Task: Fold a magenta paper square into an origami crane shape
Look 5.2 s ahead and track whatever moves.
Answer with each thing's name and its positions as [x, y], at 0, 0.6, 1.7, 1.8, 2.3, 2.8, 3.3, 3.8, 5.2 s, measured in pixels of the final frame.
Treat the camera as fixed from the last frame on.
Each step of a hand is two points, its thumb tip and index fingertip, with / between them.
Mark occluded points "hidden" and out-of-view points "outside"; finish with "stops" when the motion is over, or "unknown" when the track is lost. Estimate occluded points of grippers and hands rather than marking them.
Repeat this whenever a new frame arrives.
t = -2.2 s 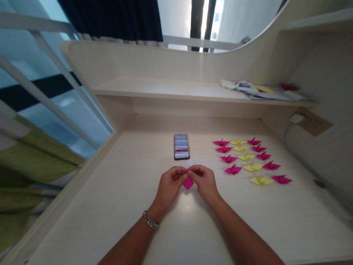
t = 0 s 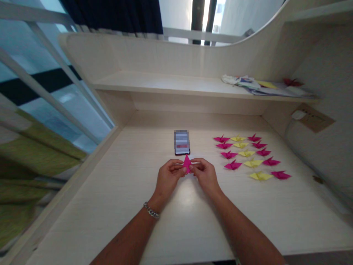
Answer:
left hand: [188, 169]/[183, 163] [189, 173]/[188, 169] [189, 171]/[183, 166] [188, 170]/[182, 164] [187, 167]/[186, 163] [186, 168]/[184, 163] [186, 168]/[184, 162] [187, 168]/[185, 162] [186, 171]/[186, 168]
right hand: [190, 167]/[191, 162] [191, 173]/[189, 169] [188, 170]/[194, 165] [189, 168]/[192, 164] [187, 167]/[185, 164] [191, 165]/[190, 161] [191, 166]/[192, 162] [191, 166]/[193, 163] [190, 171]/[192, 166]

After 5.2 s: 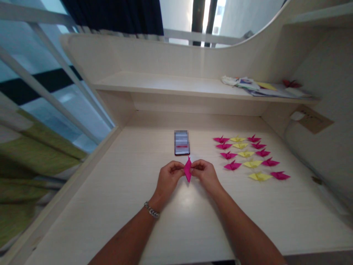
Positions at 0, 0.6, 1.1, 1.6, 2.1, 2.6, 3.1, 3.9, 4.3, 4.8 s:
left hand: [186, 171]/[186, 168] [189, 171]/[185, 163] [187, 169]/[182, 161] [185, 167]/[179, 161] [184, 166]/[181, 164] [183, 166]/[181, 162] [187, 168]/[183, 163] [183, 166]/[183, 160] stops
right hand: [190, 171]/[192, 167] [190, 169]/[193, 163] [185, 177]/[188, 170] [185, 171]/[187, 176] [188, 171]/[189, 175] [190, 169]/[189, 173] [189, 169]/[188, 175] [190, 168]/[189, 174] stops

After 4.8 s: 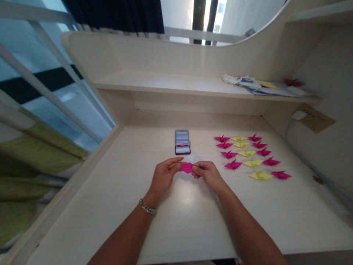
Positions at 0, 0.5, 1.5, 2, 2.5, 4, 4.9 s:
magenta origami paper: [186, 168] [187, 169] [187, 168] [186, 168] [186, 168] [189, 176] [189, 176]
left hand: [183, 165]/[183, 159] [178, 160]/[180, 156] [185, 166]/[184, 162] [185, 167]/[185, 163] [185, 167]/[185, 164] [187, 173]/[188, 172] [187, 175]/[188, 173]
right hand: [192, 167]/[191, 172] [192, 167]/[192, 173] [192, 165]/[191, 162] [190, 168]/[188, 164] [191, 168]/[188, 165] [190, 173]/[188, 170] [190, 173]/[189, 170]

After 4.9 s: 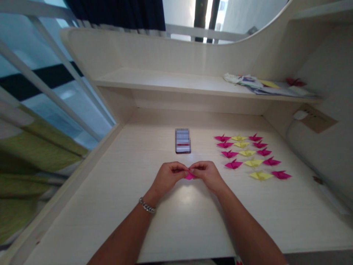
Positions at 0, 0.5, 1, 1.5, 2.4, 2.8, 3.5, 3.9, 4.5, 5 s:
magenta origami paper: [189, 175] [188, 174] [188, 175] [189, 176] [188, 163] [189, 170] [188, 176] stops
left hand: [188, 174]/[189, 172] [188, 172]/[188, 170] [188, 173]/[185, 168] [186, 173]/[186, 168] [189, 167]/[192, 163] [187, 168]/[187, 165] [186, 174]/[188, 171] stops
right hand: [190, 172]/[189, 169] [190, 172]/[191, 169] [191, 172]/[192, 168] [191, 171]/[191, 167] [190, 163]/[186, 163] [190, 167]/[188, 169] [190, 174]/[189, 171] stops

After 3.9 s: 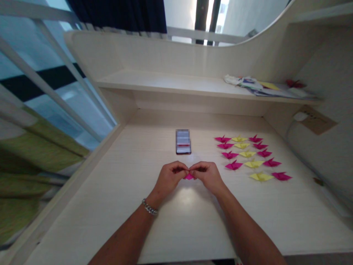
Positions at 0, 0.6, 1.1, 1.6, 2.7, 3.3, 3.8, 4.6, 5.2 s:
magenta origami paper: [189, 176] [190, 176] [190, 176] [191, 174] [190, 177] [187, 162] [190, 168] [189, 169] [189, 173]
left hand: [188, 172]/[189, 172] [189, 173]/[190, 172] [189, 173]/[188, 171] [187, 171]/[186, 169] [189, 173]/[190, 171] [185, 164]/[186, 165] [186, 167]/[185, 158] [188, 169]/[188, 166] [188, 171]/[188, 169]

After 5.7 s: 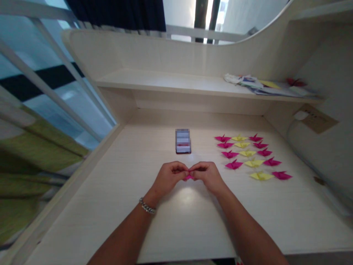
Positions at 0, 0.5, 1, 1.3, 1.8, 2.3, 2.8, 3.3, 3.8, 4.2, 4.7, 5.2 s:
magenta origami paper: [189, 176] [189, 174] [190, 174] [189, 175] [189, 174] [189, 176] [185, 162] [189, 164] [189, 172] [189, 176] stops
left hand: [189, 173]/[189, 172] [187, 172]/[189, 171] [189, 173]/[189, 171] [188, 171]/[189, 171] [188, 171]/[188, 169] [187, 173]/[184, 168] [180, 162]/[178, 159] [187, 168]/[190, 163] [189, 171]/[190, 170] [189, 175]/[189, 174] [188, 174]/[190, 172] [189, 172]/[190, 170]
right hand: [191, 174]/[189, 171] [192, 172]/[190, 169] [191, 172]/[191, 169] [191, 172]/[190, 170] [191, 172]/[192, 169] [192, 174]/[191, 169] [191, 168]/[188, 164] [192, 165]/[191, 163] [190, 172]/[189, 170] [190, 175]/[190, 172] [192, 171]/[190, 171] [192, 172]/[191, 169]

